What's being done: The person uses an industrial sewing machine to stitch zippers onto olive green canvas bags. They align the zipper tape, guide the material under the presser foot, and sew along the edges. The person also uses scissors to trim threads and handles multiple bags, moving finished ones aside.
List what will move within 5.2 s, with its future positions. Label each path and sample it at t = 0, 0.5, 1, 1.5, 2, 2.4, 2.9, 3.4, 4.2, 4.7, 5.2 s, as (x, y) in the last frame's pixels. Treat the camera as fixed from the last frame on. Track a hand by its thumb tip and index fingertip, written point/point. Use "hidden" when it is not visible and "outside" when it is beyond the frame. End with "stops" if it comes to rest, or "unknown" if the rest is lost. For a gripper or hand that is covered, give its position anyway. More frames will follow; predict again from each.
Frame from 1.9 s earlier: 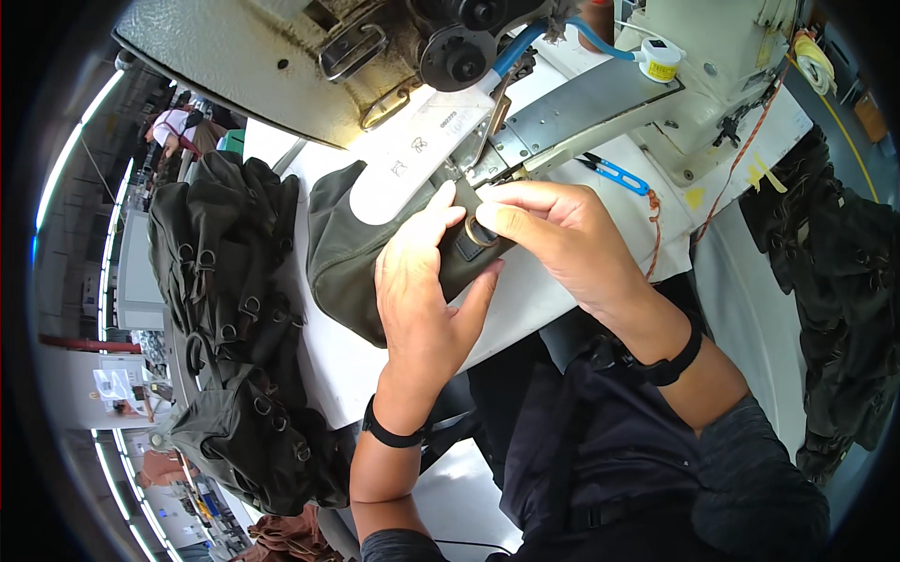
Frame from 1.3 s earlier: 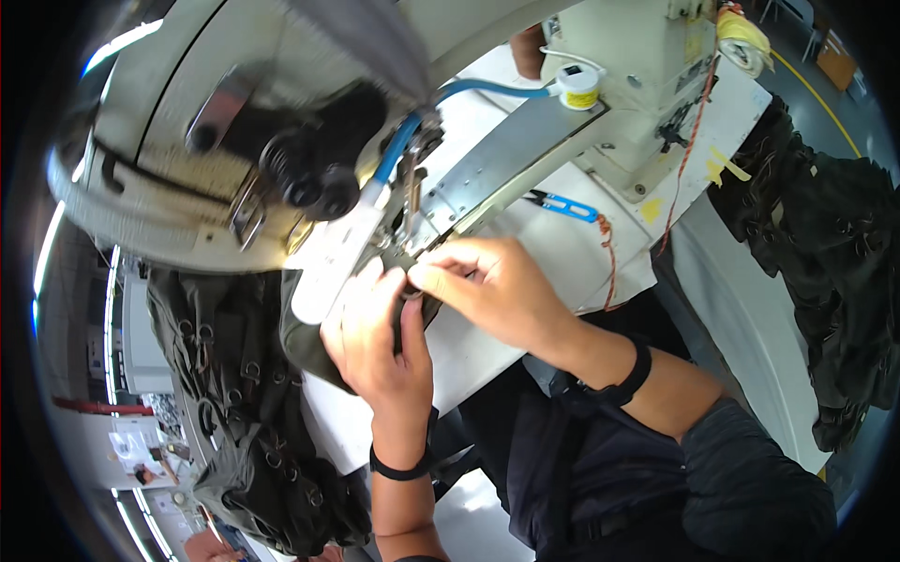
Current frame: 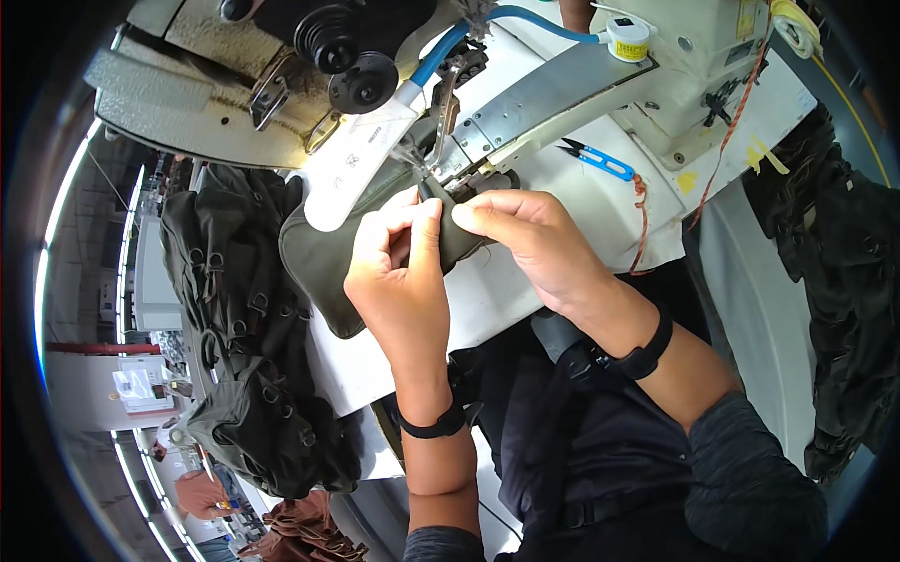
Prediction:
olive green canvas bag with loop handles and zipper: (345, 256) (344, 248) (332, 250) (354, 235) (358, 228) (345, 234) (328, 228) (325, 216) (322, 205) (329, 207) (335, 212)
left hand: (434, 209)/(425, 212) (421, 205)/(415, 203) (410, 188)/(407, 186) (395, 192)/(396, 183) (442, 257)/(426, 214) (438, 258)/(437, 215) (434, 250)/(433, 202) (425, 247)/(431, 195) (405, 236)/(430, 198) (422, 245)/(437, 195) (428, 235)/(438, 197)
right hand: (464, 217)/(450, 225) (455, 201)/(443, 218) (447, 189)/(445, 209) (454, 193)/(464, 220) (470, 230)/(468, 225) (467, 204)/(480, 232) (461, 176)/(497, 211) (460, 167)/(457, 192) (474, 154)/(459, 164) (461, 160)/(470, 148) (461, 158)/(472, 148)

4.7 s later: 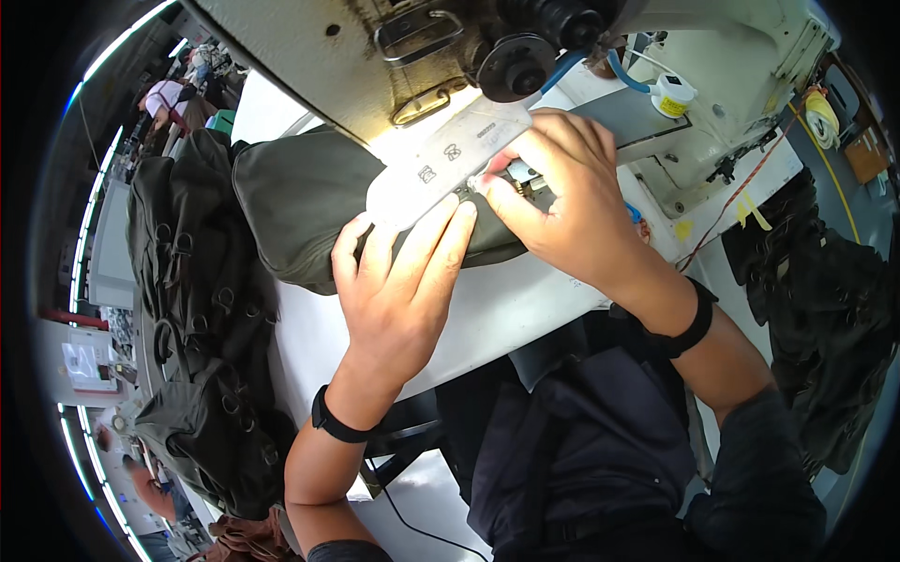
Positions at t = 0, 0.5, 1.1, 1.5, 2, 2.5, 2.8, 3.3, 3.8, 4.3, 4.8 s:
olive green canvas bag with loop handles and zipper: (337, 204) (344, 211) (345, 209) (370, 231) (461, 179) (458, 181) (467, 164) (464, 172) (469, 163) (467, 166) (460, 166)
left hand: (430, 263)/(466, 212) (442, 253)/(464, 215) (435, 246)/(462, 205) (490, 307)/(465, 228) (452, 231)/(433, 175) (442, 223)/(441, 203) (443, 226)/(448, 206) (449, 239)/(457, 224) (455, 242)/(459, 220) (454, 238)/(460, 218) (449, 245)/(465, 219)
right hand: (496, 180)/(509, 169) (495, 177)/(509, 169) (493, 165)/(503, 164) (496, 167)/(501, 170) (504, 188)/(504, 177) (476, 167)/(489, 170) (485, 174)/(495, 170) (491, 226)/(466, 228) (481, 230)/(461, 229) (482, 231)/(461, 234) (483, 230)/(467, 241)

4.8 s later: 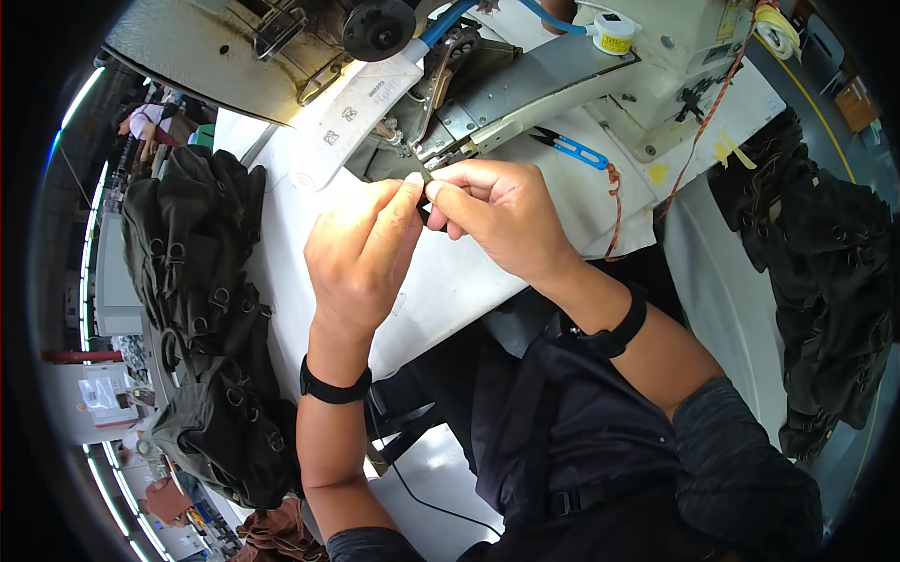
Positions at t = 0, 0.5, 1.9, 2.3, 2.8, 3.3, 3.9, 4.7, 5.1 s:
olive green canvas bag with loop handles and zipper: (408, 133) (414, 133) (421, 127) (423, 120) (420, 122) (391, 147) (311, 152) (324, 221) (319, 278)
left hand: (410, 209)/(417, 181) (408, 215)/(418, 183) (400, 185)/(397, 167) (396, 179)/(398, 159) (391, 174)/(392, 159) (351, 163)/(374, 119) (310, 197)/(336, 165) (274, 298)/(263, 264) (200, 199)/(197, 183)
right hand: (437, 189)/(425, 202) (445, 183)/(431, 204) (431, 168)/(418, 190) (446, 179)/(437, 200) (488, 213)/(486, 220) (464, 168)/(458, 142) (422, 111)/(418, 132) (480, 192)/(454, 172) (459, 171)/(410, 223)

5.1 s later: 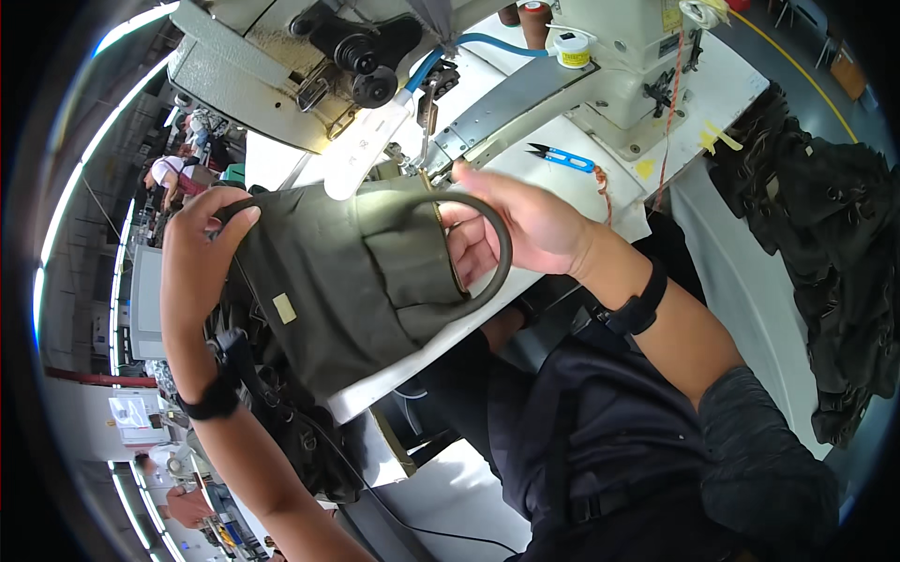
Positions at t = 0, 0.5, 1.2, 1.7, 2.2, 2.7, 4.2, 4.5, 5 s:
olive green canvas bag with loop handles and zipper: (349, 278) (437, 314) (430, 301) (427, 293) (436, 288) (437, 291) (428, 290) (419, 272) (401, 256)
left hand: (246, 218)/(242, 206) (389, 203)/(391, 186) (398, 194)/(401, 196) (395, 172)/(398, 159) (401, 157)/(405, 149) (481, 367)/(480, 329) (385, 340)/(356, 319) (518, 338)/(470, 273) (511, 320)/(458, 262)
right hand: (453, 182)/(420, 229) (472, 256)/(497, 285) (480, 260)/(496, 290) (474, 244)/(492, 269) (479, 220)/(479, 228) (526, 273)/(537, 290) (502, 305)/(512, 334) (507, 305)/(522, 342) (502, 293)/(517, 326)

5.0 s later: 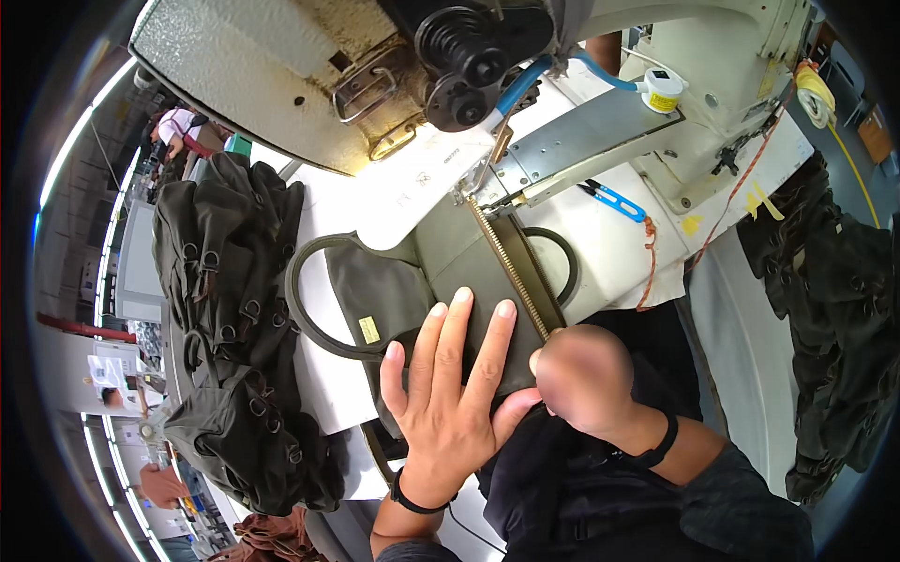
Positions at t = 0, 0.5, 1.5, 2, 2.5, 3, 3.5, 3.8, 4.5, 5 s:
olive green canvas bag with loop handles and zipper: (429, 295) (416, 276) (400, 259) (375, 238) (373, 253) (367, 249) (366, 246) (365, 245) (393, 225) (396, 242)
left hand: (546, 389)/(493, 311) (532, 346)/(481, 277) (497, 281)/(462, 225) (474, 244)/(445, 210) (456, 239)/(458, 229) (446, 223)/(449, 212) (448, 222)/(450, 210) (452, 222)/(452, 209) (423, 285)/(401, 223) (369, 305)/(366, 262)
right hand: (538, 355)/(545, 389) (523, 317)/(531, 356) (491, 246)/(496, 283) (478, 218)/(473, 248) (480, 228)/(470, 242) (484, 220)/(478, 240) (483, 211)/(474, 235) (478, 214)/(472, 234) (522, 262)/(530, 196) (494, 249)/(480, 216)

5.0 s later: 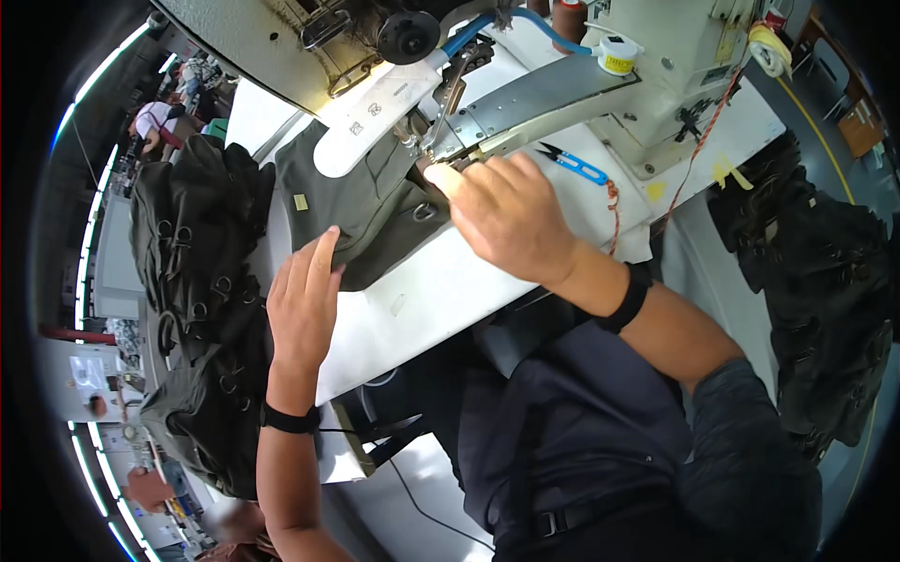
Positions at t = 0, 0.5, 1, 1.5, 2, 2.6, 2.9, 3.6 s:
olive green canvas bag with loop handles and zipper: (359, 204) (411, 304) (449, 297) (460, 296) (436, 305) (441, 298) (448, 293) (455, 295)
left hand: (334, 272)/(331, 225) (388, 195)/(386, 169) (420, 193)/(386, 196) (452, 169)/(450, 166) (435, 185)/(443, 177) (418, 168)/(430, 147) (416, 161)/(423, 139) (400, 167)/(412, 154)
right hand: (453, 207)/(438, 173) (467, 146)/(442, 148) (466, 117)/(461, 111) unknown

